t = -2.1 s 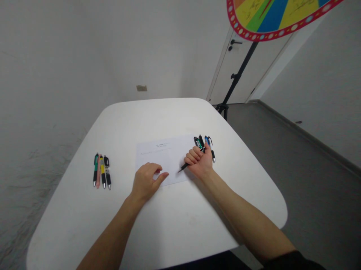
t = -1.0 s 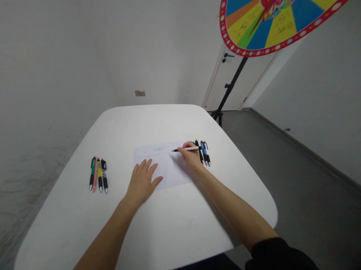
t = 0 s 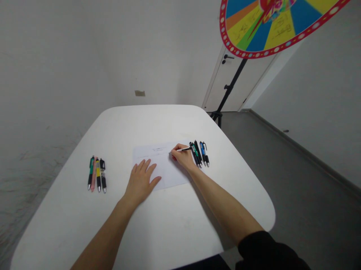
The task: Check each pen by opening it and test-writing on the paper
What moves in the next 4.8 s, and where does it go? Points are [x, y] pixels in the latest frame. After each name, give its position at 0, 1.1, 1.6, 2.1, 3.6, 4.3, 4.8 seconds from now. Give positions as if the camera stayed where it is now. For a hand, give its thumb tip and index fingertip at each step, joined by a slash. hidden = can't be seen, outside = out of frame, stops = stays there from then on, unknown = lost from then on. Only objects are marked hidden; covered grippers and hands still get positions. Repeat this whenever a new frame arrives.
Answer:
white pen with black grip: [182, 150] [210, 151] [200, 145] [190, 147] [191, 155] stops
clear pen with black top: [103, 175] [103, 175] [103, 175] [103, 175] [111, 166] [165, 165] [168, 162]
black rubber pen grip: [104, 183] [104, 183] [104, 183] [104, 183] hidden [155, 170] [158, 166]
left hand: [158, 176]/[155, 165] [158, 176]/[155, 165] [158, 176]/[155, 165] [158, 176]/[155, 165] [111, 167]/[106, 172] [160, 172]/[158, 168] [152, 168]/[153, 169]
right hand: [173, 152]/[173, 154] [229, 140]/[213, 154] [195, 146]/[195, 146] [191, 150]/[188, 145] [184, 155]/[185, 153] [170, 160]/[168, 161] [176, 155]/[175, 157]

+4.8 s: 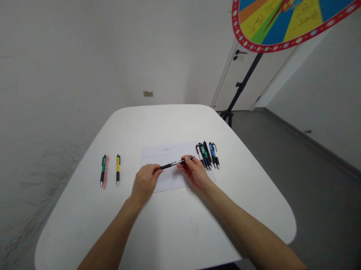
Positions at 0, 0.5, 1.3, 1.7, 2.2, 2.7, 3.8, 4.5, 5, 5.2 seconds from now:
clear pen with black top: [177, 163] [181, 164] [181, 165] [182, 165] [182, 166] [181, 166] [185, 162] stops
silver pen tip cone: hidden hidden hidden [162, 171] [162, 171] [161, 172] [163, 170] [151, 171] stops
black rubber pen grip: [166, 167] [171, 170] [170, 169] [169, 170] [170, 169] [169, 169] [174, 166] stops
left hand: [160, 169]/[161, 169] [165, 172]/[165, 174] [164, 171]/[164, 173] [166, 172]/[165, 170] [165, 172]/[165, 170] [165, 172]/[165, 167] [164, 171]/[165, 171] [150, 170]/[153, 169] [154, 168]/[156, 163] [164, 171]/[164, 169]
right hand: [185, 156]/[184, 158] [178, 162]/[176, 164] [176, 165]/[174, 165] [174, 167]/[176, 165] [175, 167]/[176, 166] [174, 167]/[176, 165] [178, 163]/[180, 162] [181, 161]/[182, 161] [179, 161]/[182, 162] [178, 163]/[181, 162]

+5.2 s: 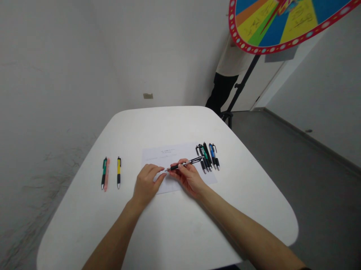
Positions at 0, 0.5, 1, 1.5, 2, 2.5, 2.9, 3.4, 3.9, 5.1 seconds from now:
clear pen with black top: [186, 164] [188, 161] [189, 161] [188, 162] [188, 161] [184, 164] [185, 163] [188, 162] [195, 158] [191, 160]
small metal pen spring: [166, 170] [163, 170] [157, 172] [156, 171] hidden hidden hidden hidden [154, 171] hidden
thin black ink refill: hidden hidden hidden hidden hidden [167, 171] [167, 171] [167, 168] [157, 162] [157, 166]
black rubber pen grip: [174, 167] [178, 164] [178, 164] [178, 165] [177, 165] [173, 169] [173, 169] [177, 165] [185, 159] [181, 162]
left hand: [164, 173]/[164, 171] [159, 171]/[160, 173] [153, 173]/[153, 176] [154, 173]/[152, 176] [155, 171]/[153, 173] [164, 173]/[165, 175] [166, 174]/[165, 174] [158, 171]/[159, 175] [148, 167]/[148, 169] [160, 175]/[155, 180]
right hand: [178, 164]/[181, 164] [182, 161]/[184, 162] [182, 161]/[184, 162] [181, 161]/[184, 162] [181, 161]/[184, 162] [177, 166]/[178, 165] [177, 165]/[178, 164] [181, 162]/[183, 162] [189, 156]/[191, 157] [184, 159]/[185, 161]

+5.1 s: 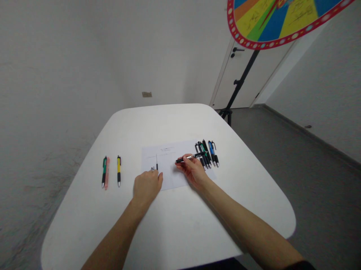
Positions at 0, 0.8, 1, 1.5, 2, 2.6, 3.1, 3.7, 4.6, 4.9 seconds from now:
clear pen with black top: [191, 157] [182, 162] [183, 162] [189, 158] [190, 158] [188, 159] [182, 159] [174, 158] [169, 162] [169, 163]
black rubber pen grip: [180, 160] [173, 168] [172, 169] [166, 168] [161, 164] [161, 168] stops
left hand: [160, 173]/[155, 178] [166, 174]/[170, 173] [166, 173]/[169, 173] [161, 171]/[163, 170] [159, 169]/[162, 167] [162, 172]/[162, 169] [159, 171]/[159, 167] [148, 167]/[151, 162] [140, 164]/[140, 162] [127, 164]/[125, 160]
right hand: [183, 156]/[184, 158] [176, 164]/[176, 165] [177, 162]/[177, 164] [182, 157]/[182, 159] [183, 156]/[183, 158] [180, 160]/[183, 157] [176, 164]/[173, 159] [172, 163]/[171, 156] [169, 169]/[169, 165] [173, 167]/[172, 165]

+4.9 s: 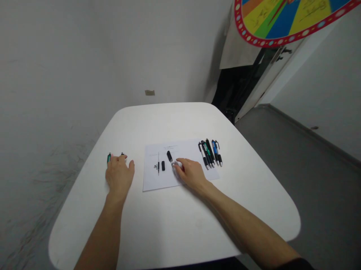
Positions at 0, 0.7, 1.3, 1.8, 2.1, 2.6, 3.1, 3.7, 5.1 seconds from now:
clear pen with black top: [171, 161] [170, 160] [185, 149] [192, 153] [191, 153] [192, 155] [187, 156] [182, 161] [196, 152]
black rubber pen grip: [163, 166] [163, 166] [165, 164] [163, 161] [163, 160] [168, 164] [168, 163] [169, 165] [186, 152]
left hand: [131, 160]/[128, 157] [162, 166]/[161, 161] [167, 169]/[168, 166] [160, 163]/[162, 160] [161, 163]/[166, 153] [166, 166]/[169, 159] [165, 166]/[167, 160] [168, 167]/[163, 157] [158, 161]/[160, 163]
right hand: [176, 165]/[175, 163] [174, 171]/[170, 166] [180, 157]/[182, 148] [184, 154]/[186, 156] [180, 159]/[182, 157] [182, 158]/[182, 157] [181, 159]/[183, 157] [176, 165]/[179, 161] [191, 151]/[194, 151]

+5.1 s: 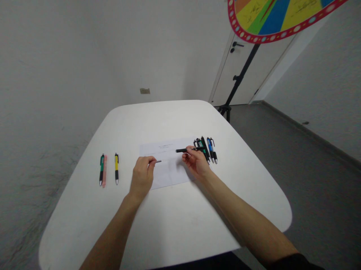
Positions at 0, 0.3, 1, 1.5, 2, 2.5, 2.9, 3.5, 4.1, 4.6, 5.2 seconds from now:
clear pen with black top: [191, 150] [190, 151] [180, 157] [183, 155] [183, 155] stops
small metal pen spring: hidden hidden [152, 166] [152, 166] [160, 161] [163, 161] [163, 162] [162, 165] [162, 164] [167, 159] [163, 162]
thin black ink refill: [160, 161] [160, 158] [166, 160] [170, 156] [167, 159] [166, 160] [166, 160] hidden hidden hidden hidden
black rubber pen grip: [181, 151] [180, 152] [172, 159] [176, 155] [173, 158] [172, 158] [172, 159] [169, 162] [170, 161] [174, 157] [170, 160]
left hand: [153, 161]/[155, 162] [151, 159]/[152, 160] [166, 169]/[158, 156] [153, 165]/[151, 164] [157, 162]/[158, 164] [159, 163]/[160, 165] [158, 163]/[159, 165] [163, 166]/[163, 164] [164, 168]/[160, 162] [150, 167]/[152, 168] [158, 162]/[156, 162]
right hand: [186, 149]/[189, 149] [185, 150]/[188, 150] [177, 156]/[178, 156] [180, 154]/[181, 154] [179, 154]/[180, 155] [177, 156]/[180, 156] [178, 156]/[180, 156] [175, 159]/[176, 158] [175, 158]/[177, 158] [179, 154]/[181, 156] [176, 158]/[178, 157]

